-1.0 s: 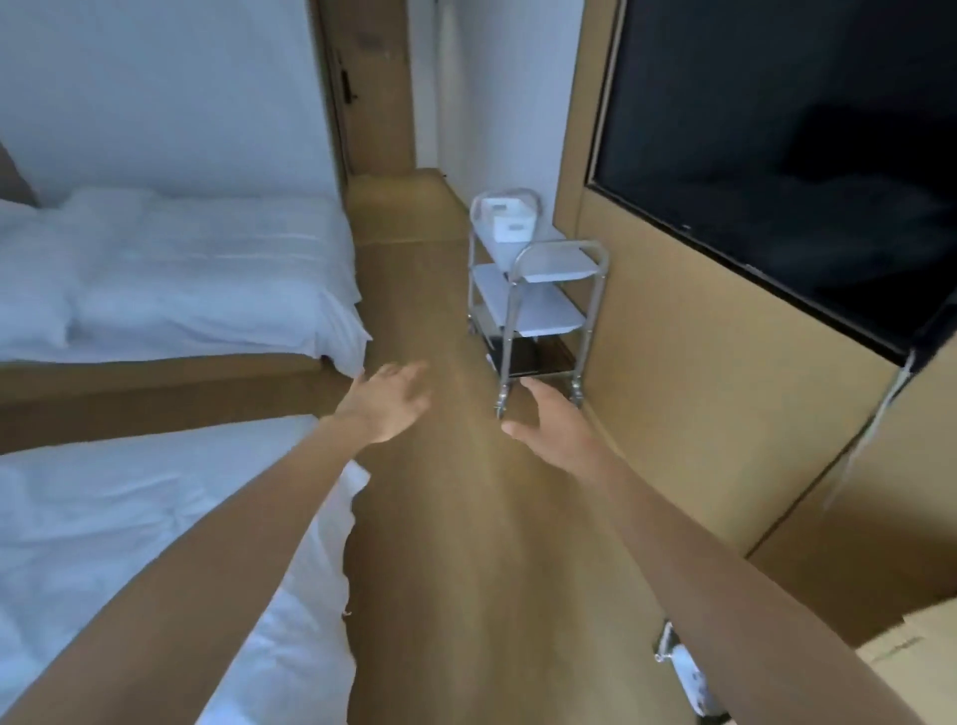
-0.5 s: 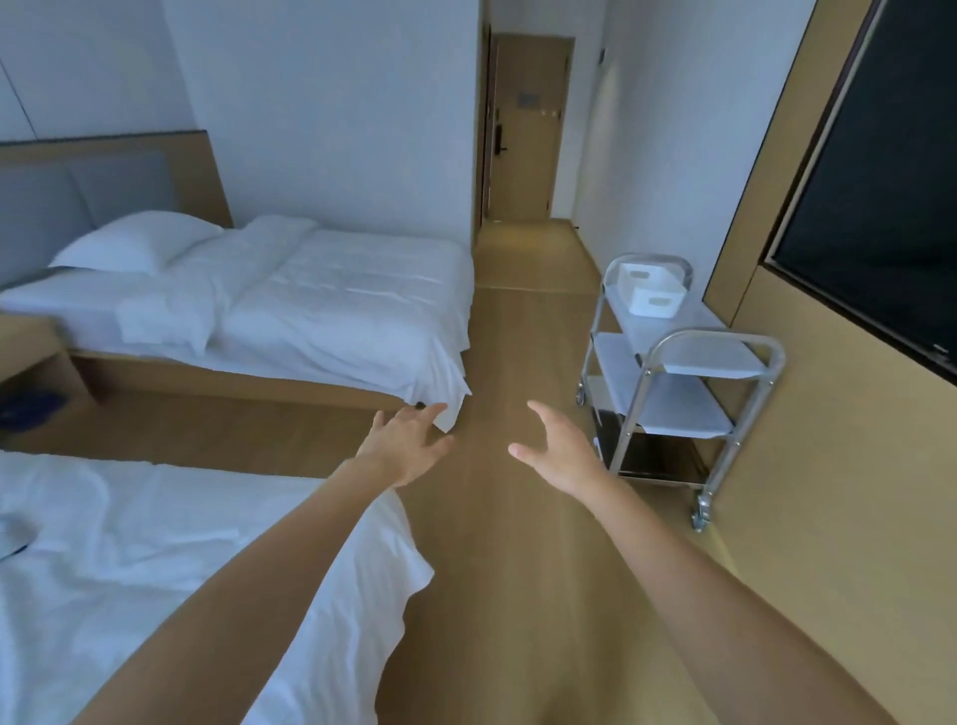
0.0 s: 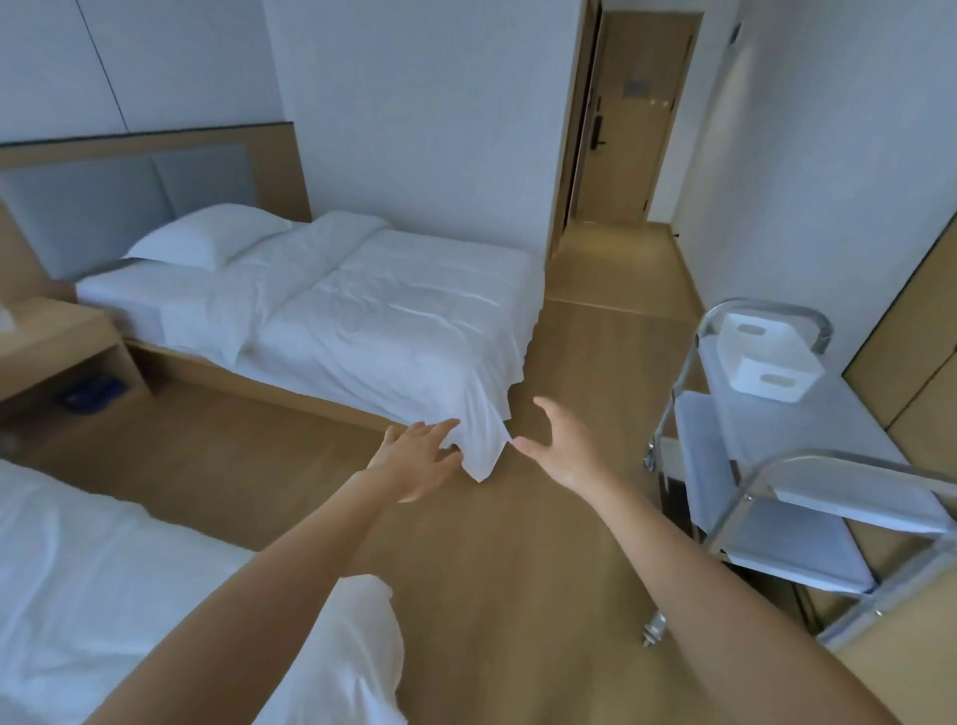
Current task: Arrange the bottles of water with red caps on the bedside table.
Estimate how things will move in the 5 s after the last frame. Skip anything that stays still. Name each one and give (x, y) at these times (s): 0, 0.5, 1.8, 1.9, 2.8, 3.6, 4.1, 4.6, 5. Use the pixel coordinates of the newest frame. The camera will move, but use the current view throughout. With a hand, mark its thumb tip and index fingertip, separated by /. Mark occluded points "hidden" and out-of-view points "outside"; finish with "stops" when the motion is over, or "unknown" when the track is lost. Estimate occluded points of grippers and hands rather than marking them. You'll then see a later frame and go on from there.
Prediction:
left hand: (460, 448)/(457, 414) (372, 316)/(365, 301) (86, 257)/(64, 257) (76, 259)/(55, 260) outside outside outside outside outside
right hand: (516, 436)/(537, 394) (409, 319)/(421, 298) (126, 253)/(122, 243) (114, 255)/(111, 247) outside outside outside outside outside

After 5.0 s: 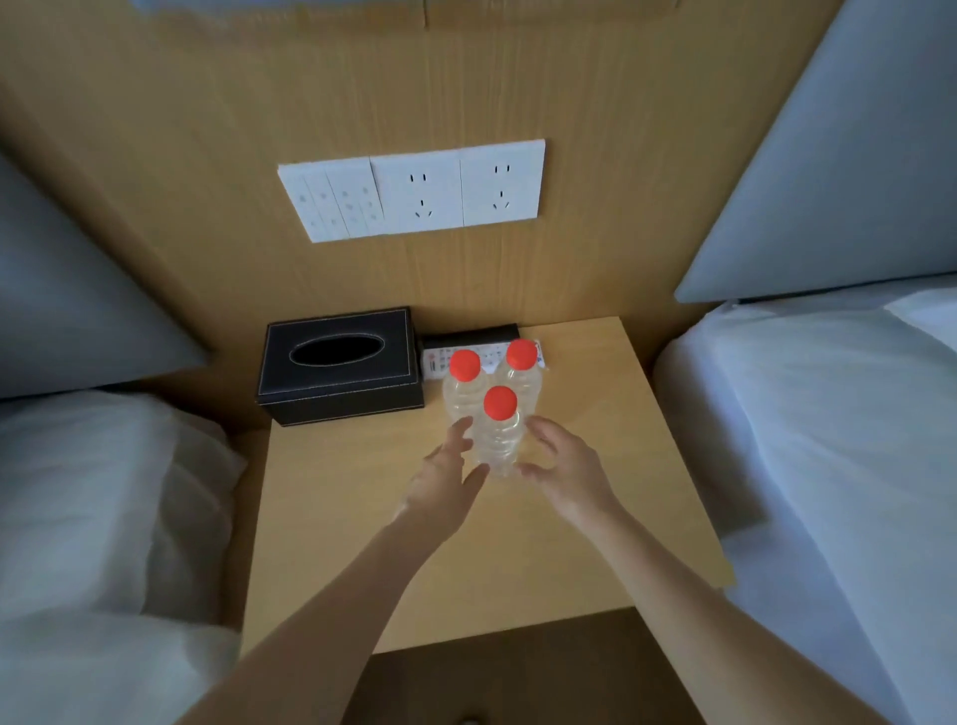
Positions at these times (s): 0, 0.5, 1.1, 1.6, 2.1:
clear water bottle with red cap: (499, 431) (495, 448) (453, 507) (304, 549) (290, 563)
left hand: (487, 462)/(469, 413) (486, 472)/(468, 442) (444, 534)/(425, 494) (293, 578)/(277, 540) (279, 593)/(264, 549)
right hand: (514, 469)/(522, 419) (492, 484)/(509, 438) (452, 546)/(467, 492) (297, 585)/(322, 523) (281, 604)/(308, 544)

